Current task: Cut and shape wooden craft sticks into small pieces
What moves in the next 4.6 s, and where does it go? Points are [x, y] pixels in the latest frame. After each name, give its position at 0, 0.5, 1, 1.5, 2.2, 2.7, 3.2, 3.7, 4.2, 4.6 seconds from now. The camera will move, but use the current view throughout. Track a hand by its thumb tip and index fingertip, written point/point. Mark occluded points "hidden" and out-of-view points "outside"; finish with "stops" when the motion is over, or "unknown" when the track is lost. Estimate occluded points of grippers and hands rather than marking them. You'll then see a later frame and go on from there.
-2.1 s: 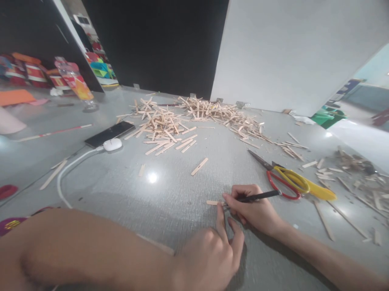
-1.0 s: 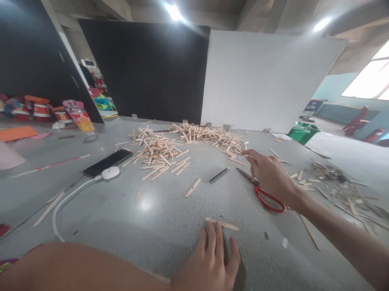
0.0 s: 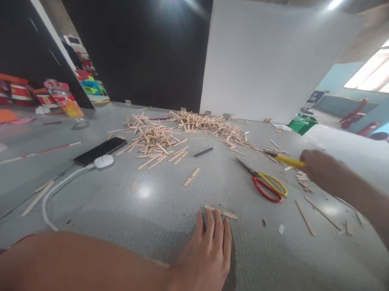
yellow and black utility knife: [291, 161] [264, 183] [250, 179] [258, 168] [271, 208] [270, 212] [270, 211] [272, 210] [272, 213] [271, 214]
wooden craft stick: [221, 212] [221, 212] [221, 212] [221, 212] [223, 213] [222, 212] [222, 212] [229, 216] [223, 210] [226, 213]
right hand: [291, 155]/[299, 162] [261, 184]/[267, 178] [249, 185]/[245, 184] [256, 167]/[254, 169] [234, 197]/[231, 207] [231, 202]/[232, 214] [232, 196]/[230, 204] [236, 194]/[229, 201] [229, 203]/[231, 210] [230, 204]/[232, 214]

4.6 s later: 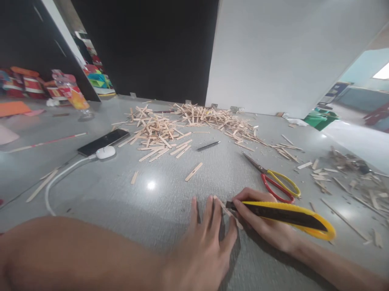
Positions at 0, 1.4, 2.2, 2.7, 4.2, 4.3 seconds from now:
yellow and black utility knife: [281, 216] [279, 217] [283, 224] [286, 227] [286, 223] [286, 222]
left hand: [232, 250]/[234, 217] [233, 252]/[234, 216] [230, 248]/[239, 220] [235, 246]/[235, 214] [242, 270]/[250, 230] [242, 269]/[253, 226]
right hand: [233, 202]/[235, 213] [232, 203]/[234, 213] [234, 204]/[242, 220] [236, 206]/[245, 221] stops

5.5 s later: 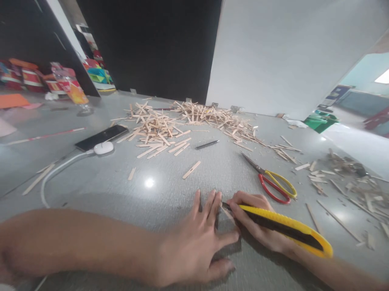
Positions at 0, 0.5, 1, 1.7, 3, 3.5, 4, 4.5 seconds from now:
yellow and black utility knife: [277, 225] [279, 229] [280, 233] [271, 238] [274, 217] [277, 220] [278, 221] [277, 225]
left hand: [235, 267]/[239, 231] [235, 269]/[235, 235] [236, 271]/[237, 233] [237, 275]/[234, 234] [235, 273]/[246, 231] [235, 273]/[243, 232] [235, 273]/[241, 233] [237, 278]/[237, 236]
right hand: [231, 204]/[237, 219] [231, 207]/[242, 222] [230, 207]/[238, 221] [232, 213]/[232, 223] [231, 200]/[237, 214] [230, 203]/[237, 217] stops

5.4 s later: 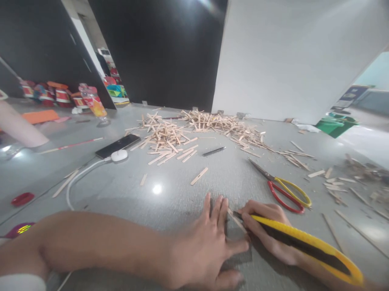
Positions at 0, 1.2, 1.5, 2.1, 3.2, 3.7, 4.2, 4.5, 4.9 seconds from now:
yellow and black utility knife: [296, 240] [290, 233] [289, 230] [291, 229] [290, 229] [292, 235] [293, 233] [294, 232] [298, 226]
left hand: [247, 283]/[249, 241] [248, 286]/[257, 233] [250, 288]/[251, 236] outside/[252, 225] [250, 280]/[254, 232] [252, 284]/[251, 235] [243, 263]/[251, 233] [242, 263]/[251, 235] [241, 253]/[250, 230]
right hand: [244, 213]/[250, 230] [238, 212]/[241, 222] [238, 210]/[245, 226] [240, 213]/[251, 229] [241, 212]/[244, 223] [240, 214]/[250, 227] [242, 213]/[253, 227] [244, 212]/[255, 228] [246, 210]/[249, 222]

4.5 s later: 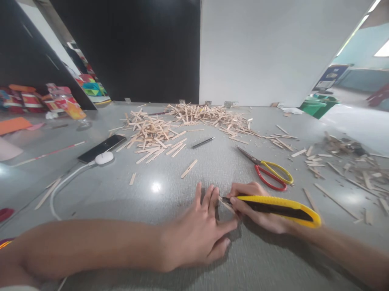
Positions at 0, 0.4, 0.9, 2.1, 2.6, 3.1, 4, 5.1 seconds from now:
yellow and black utility knife: [272, 209] [276, 203] [267, 198] hidden hidden hidden [245, 197] [258, 178]
wooden craft stick: [228, 208] [230, 207] [227, 202] [226, 197] [226, 197] [227, 197] [223, 194] [227, 165]
left hand: [230, 243]/[238, 217] [228, 235]/[237, 213] [218, 193]/[205, 201] [218, 193]/[211, 202] [219, 194]/[212, 202] [221, 194]/[212, 202] [222, 196]/[213, 203] [222, 155]/[224, 161]
right hand: [228, 198]/[240, 211] [231, 195]/[235, 206] [229, 197]/[229, 188] unknown

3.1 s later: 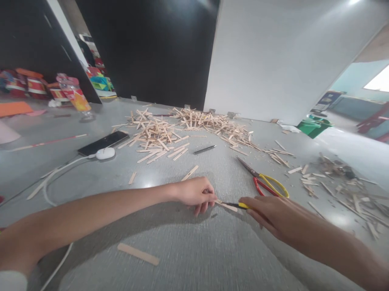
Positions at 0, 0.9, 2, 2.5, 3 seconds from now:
yellow and black utility knife: hidden [243, 207] [260, 190] [263, 212] [254, 217]
wooden craft stick: [226, 205] [222, 202] [232, 174] [226, 172] [221, 177]
left hand: [221, 201]/[211, 209] [222, 203]/[212, 210] [229, 164]/[228, 170] [244, 198]/[233, 156] [228, 203]/[224, 167]

